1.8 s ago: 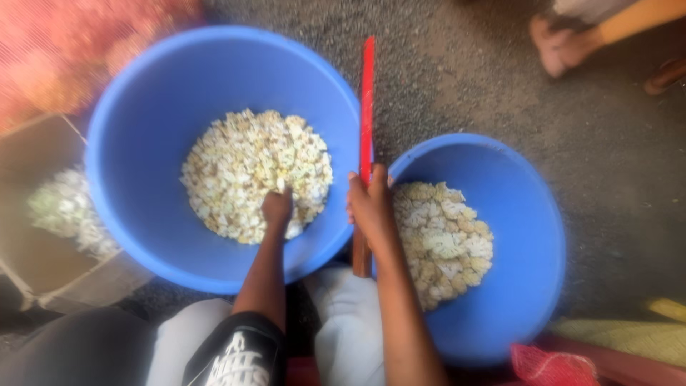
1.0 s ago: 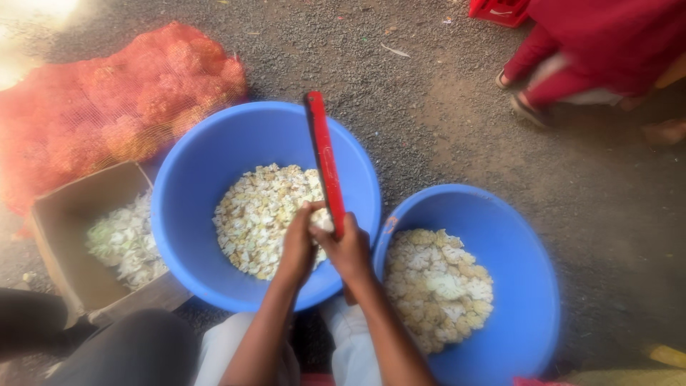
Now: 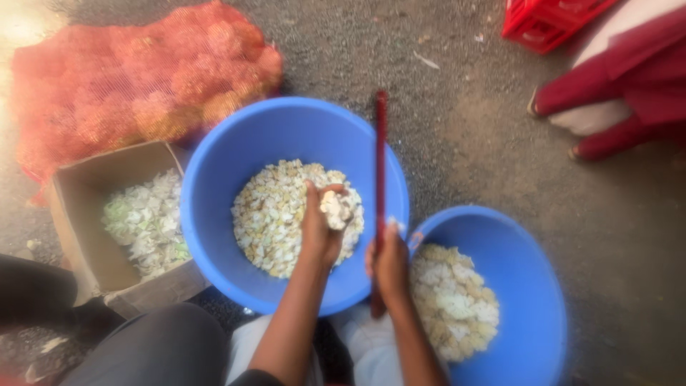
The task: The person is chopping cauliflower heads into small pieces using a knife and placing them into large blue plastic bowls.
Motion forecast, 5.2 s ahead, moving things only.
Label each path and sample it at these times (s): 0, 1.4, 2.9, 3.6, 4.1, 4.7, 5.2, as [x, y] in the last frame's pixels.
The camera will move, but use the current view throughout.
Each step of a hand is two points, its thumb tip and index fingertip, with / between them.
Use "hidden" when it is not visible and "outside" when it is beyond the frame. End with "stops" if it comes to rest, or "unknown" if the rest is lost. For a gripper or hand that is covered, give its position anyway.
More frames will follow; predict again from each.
long red-bladed knife: [381, 202] [331, 188] [335, 180] [361, 188] [327, 185] [338, 205] [412, 185]
cauliflower floret: [334, 209] [343, 222] [347, 207] [338, 202] [336, 205] [328, 214] hidden
left hand: [309, 186]/[342, 192] [348, 202]/[347, 207] [345, 186]/[351, 194] [327, 176]/[346, 192] [336, 182]/[345, 190] [331, 177]/[339, 189] [328, 223]/[313, 219]
right hand: [396, 224]/[371, 250] [340, 245]/[368, 214] [340, 233]/[350, 226] [353, 222]/[355, 221] [335, 239]/[343, 235] [353, 228]/[360, 223] [405, 219]/[403, 219]

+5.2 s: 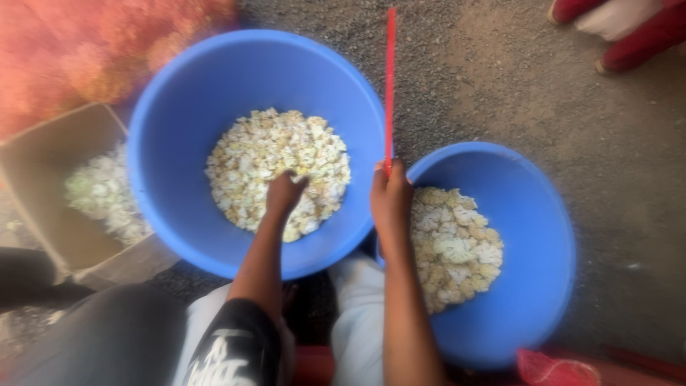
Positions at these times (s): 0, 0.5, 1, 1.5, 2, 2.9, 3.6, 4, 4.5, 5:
long red-bladed knife: [389, 127] [380, 122] [350, 127] [324, 136] [323, 152] [329, 148] [302, 149] [345, 140] [353, 126] [364, 120]
cauliflower floret: hidden hidden [322, 164] [313, 167] [316, 175] [303, 155] [317, 158] [319, 152] [325, 155] [328, 159]
left hand: [308, 176]/[293, 173] [340, 191]/[329, 177] [318, 138]/[318, 148] [285, 135]/[329, 148] [296, 135]/[331, 160] [270, 114]/[310, 133] [302, 126]/[318, 143] [300, 118]/[321, 134] [299, 124]/[309, 129] [315, 139]/[327, 138]
right hand: [381, 167]/[382, 167] [380, 162]/[384, 160] [336, 163]/[345, 166] [311, 175]/[328, 173] [328, 175]/[319, 190] [325, 204]/[330, 192] [332, 194]/[346, 158] [324, 176]/[337, 158] [332, 177]/[343, 164] [335, 170]/[346, 158]

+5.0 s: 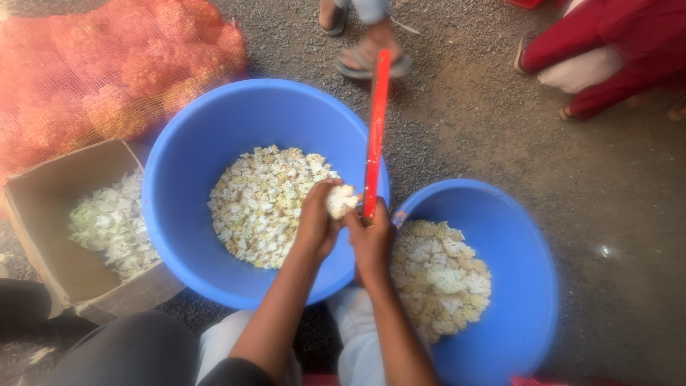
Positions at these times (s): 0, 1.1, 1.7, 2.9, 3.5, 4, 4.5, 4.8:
long red-bladed knife: [373, 166] [326, 189] [304, 164] [359, 184] [375, 170] [343, 178] [323, 178] [331, 182]
cauliflower floret: [342, 200] [316, 197] [325, 198] hidden hidden hidden hidden hidden
cauliflower floret: hidden hidden hidden hidden [328, 191] [329, 204] [327, 205] [333, 204]
left hand: [330, 183]/[341, 182] [314, 167]/[324, 178] [322, 171]/[327, 172] [311, 242]/[310, 238] [311, 176]/[330, 185] [321, 190]/[332, 189] [314, 188]/[336, 185] [318, 186]/[340, 195]
right hand: [348, 210]/[357, 199] [343, 216]/[351, 211] [322, 225]/[331, 218] [366, 215]/[373, 198] [371, 203]/[371, 198] [322, 214]/[342, 211] [328, 210]/[331, 211] [335, 213]/[327, 223]

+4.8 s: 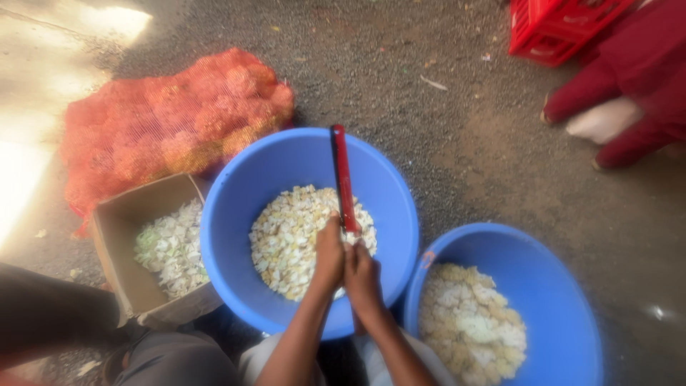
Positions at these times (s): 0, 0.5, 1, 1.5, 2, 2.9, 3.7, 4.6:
long red-bladed knife: [348, 217] [365, 220] [271, 201] [375, 224] [352, 211] [340, 211] [397, 214] [397, 201]
cauliflower floret: [349, 237] [346, 223] [348, 216] [357, 225] [361, 229] [355, 223] [319, 220] hidden
left hand: [335, 219]/[356, 228] [331, 202]/[353, 208] [328, 224]/[343, 206] [341, 197]/[363, 210] [363, 213]/[370, 218] [354, 209]/[360, 210] [300, 201]/[309, 211] [341, 234]/[340, 228]
right hand: [351, 245]/[344, 255] [380, 237]/[363, 256] [284, 254]/[286, 242] [375, 263]/[382, 248] [362, 267]/[371, 254] [344, 262]/[353, 250] [388, 242]/[391, 242] [393, 231]/[397, 227]

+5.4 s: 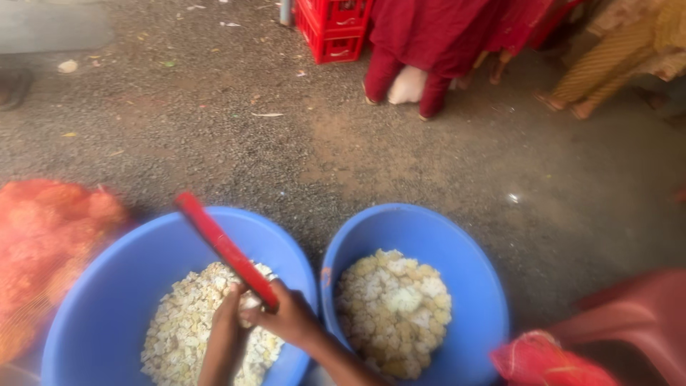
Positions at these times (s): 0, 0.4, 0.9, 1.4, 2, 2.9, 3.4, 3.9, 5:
long red-bladed knife: [253, 279] [252, 282] [253, 287] [256, 282] [265, 272] [280, 273] [217, 274] [238, 291] [235, 267]
cauliflower floret: [250, 303] [250, 310] [258, 305] [264, 301] [267, 298] [232, 276] [241, 291] [248, 289] [252, 286]
left hand: [239, 287]/[260, 285] [219, 285]/[256, 288] [219, 285]/[262, 289] [227, 282]/[265, 286] [235, 284]/[262, 287] [213, 276]/[221, 264] [227, 271]/[239, 276] [228, 277]/[242, 272] [243, 276]/[253, 279]
right hand: [243, 314]/[256, 296] [245, 320]/[265, 293] [254, 310]/[261, 300] [264, 308]/[267, 300] [276, 297]/[288, 291] [283, 307]/[282, 299] [265, 324]/[271, 312] [266, 311]/[272, 297] [267, 308]/[276, 269]

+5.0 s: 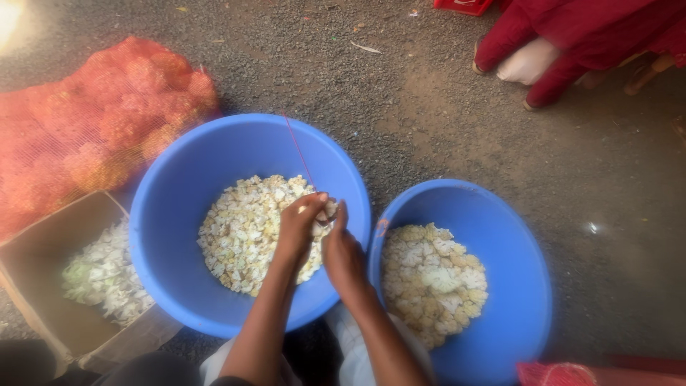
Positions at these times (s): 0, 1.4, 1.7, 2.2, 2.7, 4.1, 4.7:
long red-bladed knife: [313, 188] [320, 195] [351, 192] [326, 195] [345, 201] [320, 207] [319, 198]
cauliflower floret: [327, 210] [328, 212] [334, 212] [329, 225] hidden hidden hidden
cauliflower floret: hidden hidden hidden hidden [321, 221] [283, 229] [300, 224]
left hand: [323, 198]/[328, 204] [312, 197]/[330, 211] [318, 201]/[337, 219] [323, 207]/[336, 223] [307, 212]/[315, 223] [261, 209]/[284, 205] [279, 198]/[301, 202]
right hand: [332, 235]/[349, 202] [328, 235]/[343, 209] [340, 222]/[345, 212] [332, 233]/[338, 219] [333, 231]/[337, 219] [306, 232]/[318, 233] [297, 240]/[322, 224]

